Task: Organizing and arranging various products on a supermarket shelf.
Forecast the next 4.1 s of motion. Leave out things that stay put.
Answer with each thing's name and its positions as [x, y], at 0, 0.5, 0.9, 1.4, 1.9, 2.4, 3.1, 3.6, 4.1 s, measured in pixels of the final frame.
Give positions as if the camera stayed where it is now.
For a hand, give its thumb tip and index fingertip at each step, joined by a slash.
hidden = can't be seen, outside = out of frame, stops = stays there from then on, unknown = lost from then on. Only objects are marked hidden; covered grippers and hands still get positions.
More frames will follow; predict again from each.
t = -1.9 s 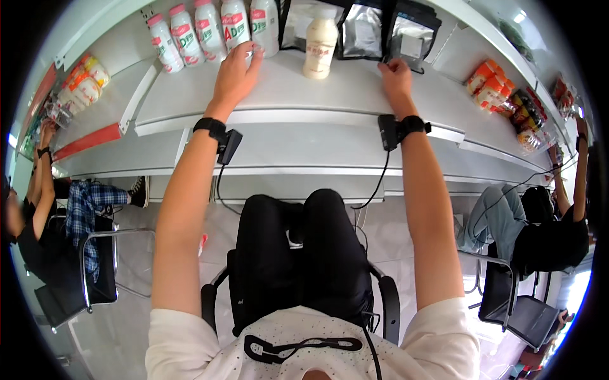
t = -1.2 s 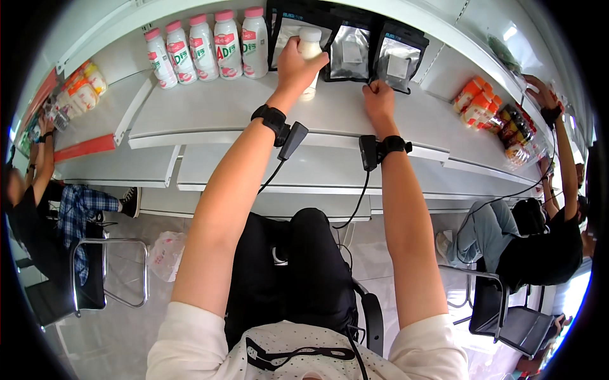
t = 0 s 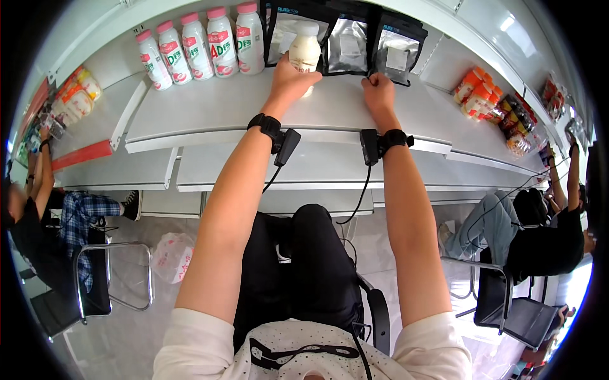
cream-colored drink bottle: [304, 57] [303, 63] [301, 63] [305, 65] [296, 68] [247, 67] [227, 68] stops
left hand: [317, 76]/[305, 58] [320, 53]/[305, 42] [321, 45]/[315, 42] [322, 43]/[315, 45] [316, 45]/[311, 46] [261, 44]/[255, 46] [243, 48]/[234, 44] [242, 83]/[234, 73] [244, 84]/[235, 71]

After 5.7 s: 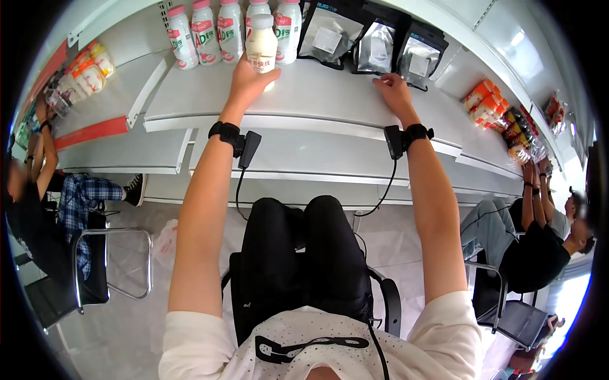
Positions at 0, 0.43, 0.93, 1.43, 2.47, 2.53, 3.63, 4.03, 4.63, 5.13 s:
black and silver pouch: [332, 34] [332, 34] [342, 45] [386, 109] outside outside outside outside stops
left hand: [280, 71]/[268, 55] [282, 71]/[267, 55] [284, 70]/[266, 54] [294, 73]/[265, 50] outside outside outside outside outside outside
right hand: [376, 80]/[385, 80] [343, 44]/[363, 43] [362, 57]/[365, 64] [428, 95]/[422, 96] outside outside outside unknown

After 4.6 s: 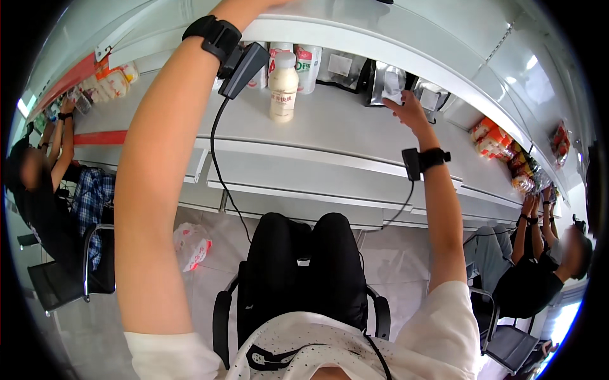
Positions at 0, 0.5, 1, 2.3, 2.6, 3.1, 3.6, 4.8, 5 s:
black and silver pouch: [388, 82] [383, 74] [375, 79] [504, 144] outside outside outside hidden hidden
right hand: [375, 97]/[391, 90] [369, 85]/[395, 89] [374, 96]/[389, 105] [461, 155]/[456, 120] [447, 8]/[453, 21] outside outside [447, 131]/[459, 117] [439, 113]/[443, 104]

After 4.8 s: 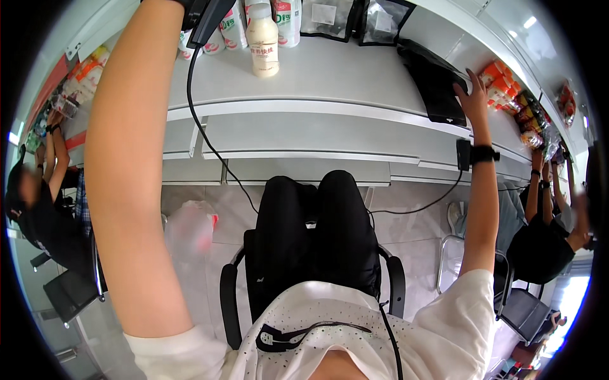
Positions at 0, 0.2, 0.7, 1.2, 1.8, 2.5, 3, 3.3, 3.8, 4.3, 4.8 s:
black and silver pouch: [433, 68] [425, 64] [373, 37] [361, 50] [368, 65] [359, 59] [339, 22] [332, 37] [356, 42] outside outside
right hand: [455, 84]/[466, 70] [445, 65]/[448, 57] [411, 26]/[416, 21] [369, 22]/[377, 14] [367, 79]/[401, 64] [380, 56]/[398, 56] [376, 12]/[377, 17] [347, 39]/[364, 42] [373, 52]/[375, 53] outside outside

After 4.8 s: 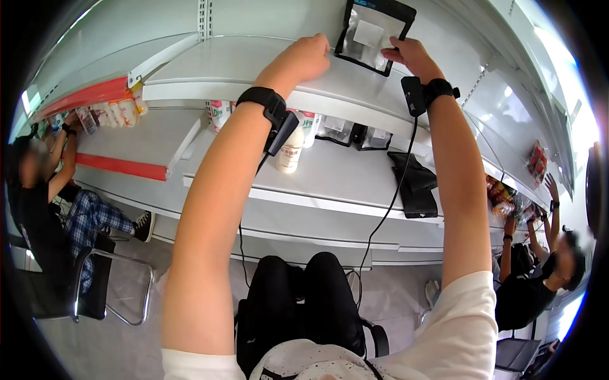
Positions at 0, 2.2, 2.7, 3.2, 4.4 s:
black and silver pouch with a black clip inside: [375, 198] [375, 198] [352, 249] [400, 252] [349, 27]
right hand: [391, 36]/[387, 43] [353, 277]/[353, 264] [342, 277]/[344, 272] [426, 240]/[428, 236] [410, 36]/[409, 34]

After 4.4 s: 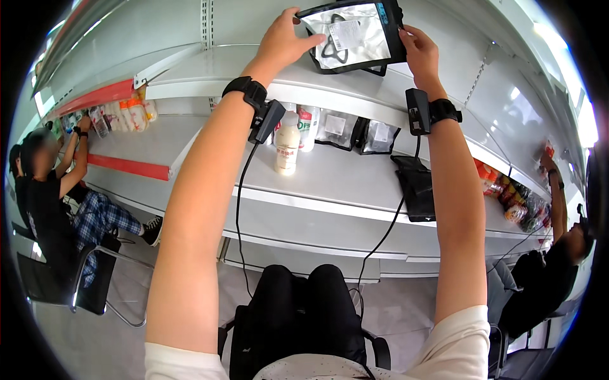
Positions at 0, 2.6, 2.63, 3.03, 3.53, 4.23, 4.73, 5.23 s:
black and silver pouch with a black clip inside: [350, 36] [362, 42] [362, 42] [361, 41] [362, 41] [368, 81] stops
black and silver pouch: [413, 173] [413, 173] [413, 173] [413, 173] [413, 173] [413, 173] [421, 175] [400, 152]
left hand: [320, 35]/[294, 13] [322, 59]/[316, 54] unknown
right hand: [402, 34]/[401, 33] [381, 70]/[387, 75] [380, 70]/[387, 76] [379, 69]/[387, 75] [381, 70]/[389, 70] [429, 160]/[434, 148] [434, 194]/[439, 178] [422, 138]/[424, 134]

